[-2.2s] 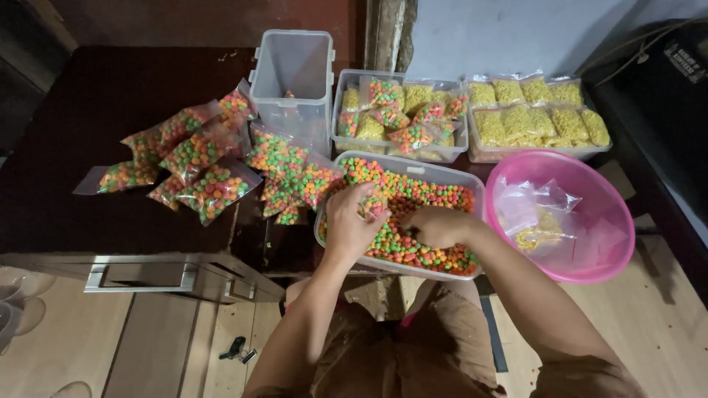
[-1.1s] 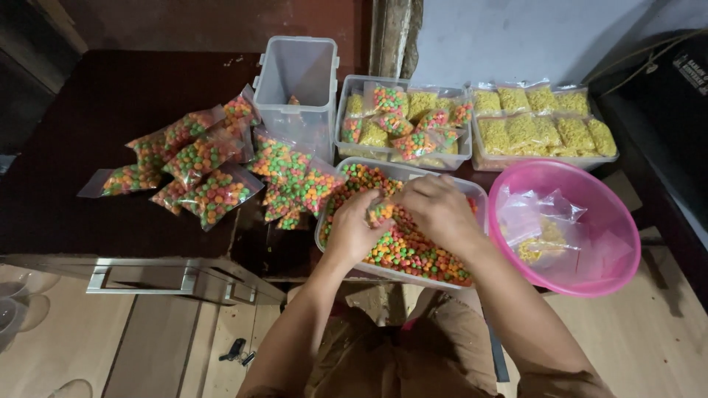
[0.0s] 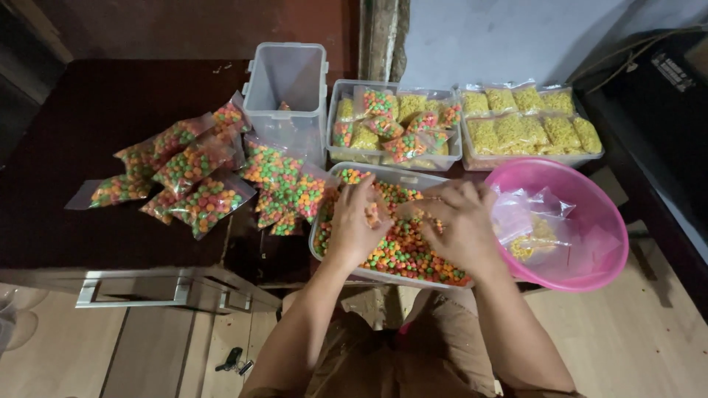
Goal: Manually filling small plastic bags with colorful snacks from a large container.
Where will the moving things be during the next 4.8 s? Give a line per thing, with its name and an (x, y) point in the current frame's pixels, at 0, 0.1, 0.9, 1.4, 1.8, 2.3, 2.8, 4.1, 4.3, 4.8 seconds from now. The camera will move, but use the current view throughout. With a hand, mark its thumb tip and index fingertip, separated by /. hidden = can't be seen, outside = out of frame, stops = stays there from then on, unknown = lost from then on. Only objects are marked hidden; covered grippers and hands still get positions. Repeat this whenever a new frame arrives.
small clear zip bag of colorful snacks: (374, 212) (387, 214) (399, 224) (357, 216) (361, 218) (374, 220) (388, 211) (376, 213) (371, 211) (384, 228)
small clear plastic scoop: (409, 209) (409, 210) (405, 217) (403, 220) (408, 229) (406, 210) (397, 204) (382, 202) (386, 198) hidden
left hand: (387, 224)/(373, 176) (399, 232)/(380, 176) (408, 235)/(406, 215) (375, 212)/(371, 203) (380, 222)/(371, 206) (383, 233)/(380, 208) (407, 225)/(395, 202) (384, 224)/(380, 205) (388, 222)/(379, 203) (382, 222)/(380, 212)
right hand: (421, 222)/(416, 212) (392, 234)/(395, 226) (428, 208)/(420, 212) (430, 223)/(428, 228) (427, 232)/(427, 236) (425, 206)/(419, 210) (414, 202)/(412, 203) (391, 206)/(395, 208) (407, 201)/(401, 199) (405, 216)/(403, 213)

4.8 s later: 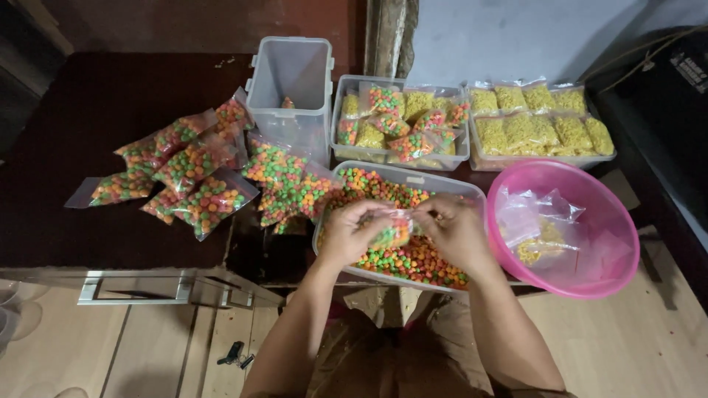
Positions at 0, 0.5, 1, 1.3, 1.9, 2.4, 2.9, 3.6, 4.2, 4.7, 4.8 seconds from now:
small clear zip bag of colorful snacks: (392, 229) (410, 220) (413, 233) (413, 242) (408, 258) (412, 234) (377, 127) stops
small clear zip bag of colorful snacks: hidden hidden hidden hidden hidden hidden hidden (424, 243) (404, 233) (398, 233) (392, 223)
left hand: (391, 223)/(388, 213) (397, 205)/(404, 210) (413, 225)/(417, 222) (415, 232)/(421, 227) (414, 239)/(413, 243) (407, 254)/(394, 232) (428, 217)/(395, 160) (386, 210)/(409, 224) (404, 229)/(405, 233) (411, 257)/(416, 227) (400, 237)/(402, 214)
right hand: (414, 218)/(412, 215) (425, 213)/(427, 213) (428, 232)/(430, 217) (423, 241)/(425, 238) (417, 244)/(424, 248) (466, 222)/(454, 223) (525, 253)/(523, 223) (442, 241)/(438, 240) (412, 235)/(409, 231) (415, 254)/(415, 258) (429, 229)/(423, 227)

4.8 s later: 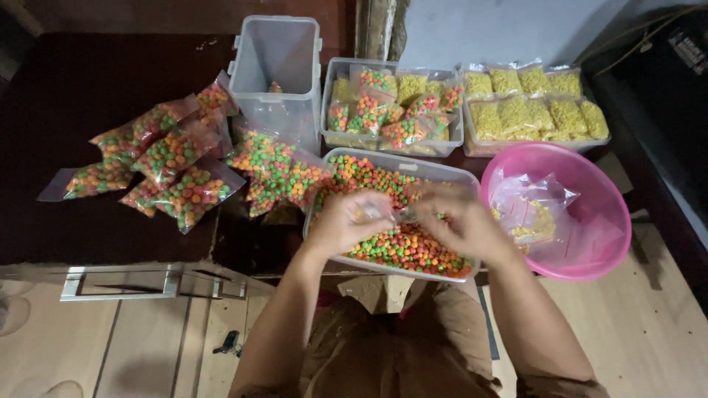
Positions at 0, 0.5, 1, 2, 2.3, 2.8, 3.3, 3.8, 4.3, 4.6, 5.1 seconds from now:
small clear zip bag of colorful snacks: (382, 212) (351, 201) (357, 203) (358, 195) (354, 193) (363, 198) (359, 200) (354, 197) (359, 199) (363, 203) (356, 204)
small clear plastic scoop: hidden (410, 187) (397, 221) (393, 163) (395, 176) (399, 200) (364, 192) (407, 179) (401, 217) (390, 197) (359, 197)
left hand: (390, 227)/(392, 203) (374, 217)/(362, 180) (371, 216)/(365, 176) (381, 206)/(362, 179) (376, 202)/(357, 172) (380, 211)/(367, 179) (379, 213)/(365, 179) (373, 202)/(363, 182) (377, 210)/(369, 186) (381, 215)/(377, 186) (369, 213)/(364, 180)
right hand: (418, 218)/(413, 217) (429, 194)/(428, 184) (407, 220)/(395, 218) (413, 164)/(407, 157) (389, 211)/(385, 212) (425, 191)/(411, 193) (371, 210)/(375, 203) (426, 180)/(420, 179) (421, 212)/(418, 213) (415, 191)/(411, 191) (373, 208)/(370, 209)

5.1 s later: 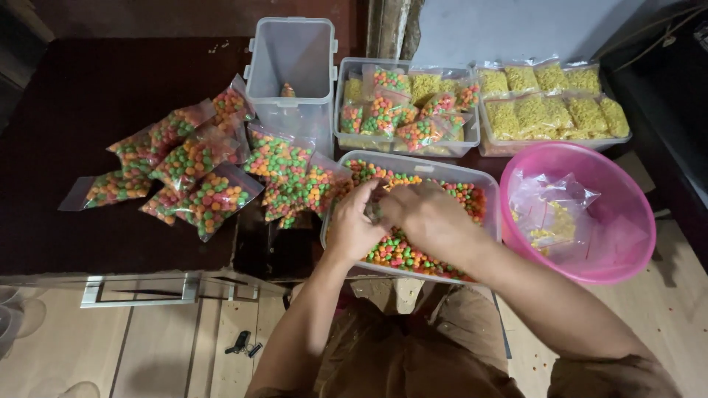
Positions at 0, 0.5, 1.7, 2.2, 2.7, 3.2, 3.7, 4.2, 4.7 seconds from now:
small clear zip bag of colorful snacks: (374, 208) (375, 205) (375, 206) (379, 205) (382, 205) (376, 209) (382, 208) (389, 210) (410, 237)
small clear plastic scoop: (378, 201) (428, 204) (391, 194) (410, 221) (412, 197) (381, 197) (407, 206) (429, 201) (420, 201)
left hand: (387, 217)/(382, 183) (395, 212)/(384, 177) (393, 213)/(382, 176) (394, 215)/(384, 178) (398, 217)/(390, 178) (395, 218)/(384, 180) (393, 216)/(389, 180) (406, 218)/(396, 178) (411, 228)/(411, 188)
right hand: (393, 213)/(389, 213) (444, 203)/(442, 199) (424, 203)/(417, 202) (437, 229)/(432, 224) (433, 191)/(435, 191) (392, 207)/(391, 203) (440, 210)/(436, 212) (456, 217)/(450, 211) (422, 230)/(420, 223)

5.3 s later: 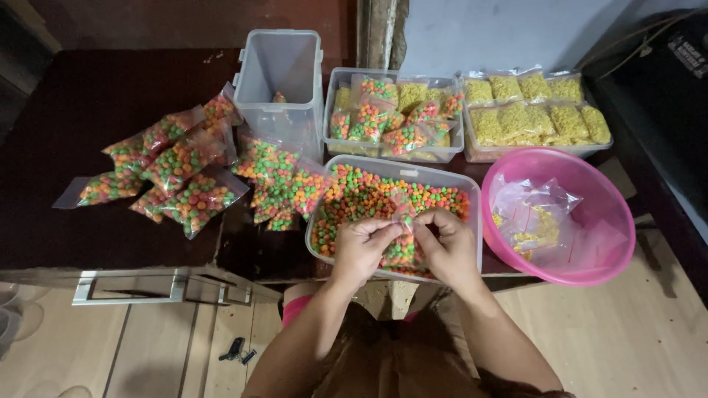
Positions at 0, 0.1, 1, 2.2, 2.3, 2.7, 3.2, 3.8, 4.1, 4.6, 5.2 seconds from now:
small clear zip bag of colorful snacks: (400, 242) (400, 243) (403, 242) (405, 246) (408, 247) (403, 249) (402, 252) (403, 252) (403, 252) (404, 255) (404, 258)
left hand: (404, 226)/(403, 225) (390, 223)/(389, 223) (395, 226)/(394, 231) (398, 236)/(402, 229) (411, 235)/(415, 229) (392, 230)/(396, 230) (403, 236)/(405, 228) (398, 234)/(403, 235) (397, 235)/(398, 240) (399, 243)/(399, 243) (402, 250)/(401, 248)
right hand: (415, 227)/(412, 229) (421, 221)/(416, 225) (430, 227)/(428, 233) (427, 234)/(425, 239) (411, 239)/(409, 243) (426, 232)/(422, 239) (417, 233)/(417, 235) (423, 238)/(419, 240) (419, 238)/(417, 241) (411, 242)/(410, 244) (407, 248)/(406, 252)

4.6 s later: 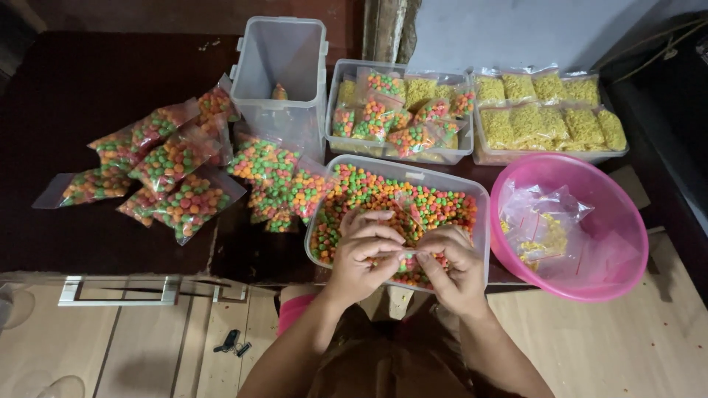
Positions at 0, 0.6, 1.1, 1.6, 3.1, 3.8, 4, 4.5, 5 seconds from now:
small clear zip bag of colorful snacks: (408, 264) (408, 266) (406, 265) (405, 265) (401, 117) stops
left hand: (404, 253)/(404, 253) (407, 260)/(406, 258) (407, 255)/(406, 256) (400, 251)/(399, 257) (423, 256)/(421, 242) (428, 270)/(423, 241) stops
right hand: (417, 252)/(415, 254) (412, 257)/(411, 262) (413, 256)/(412, 260) (427, 250)/(421, 255) (413, 265)/(422, 259) (423, 266)/(415, 258) (425, 267)/(413, 258) (527, 236)/(523, 221) (530, 255)/(514, 245)

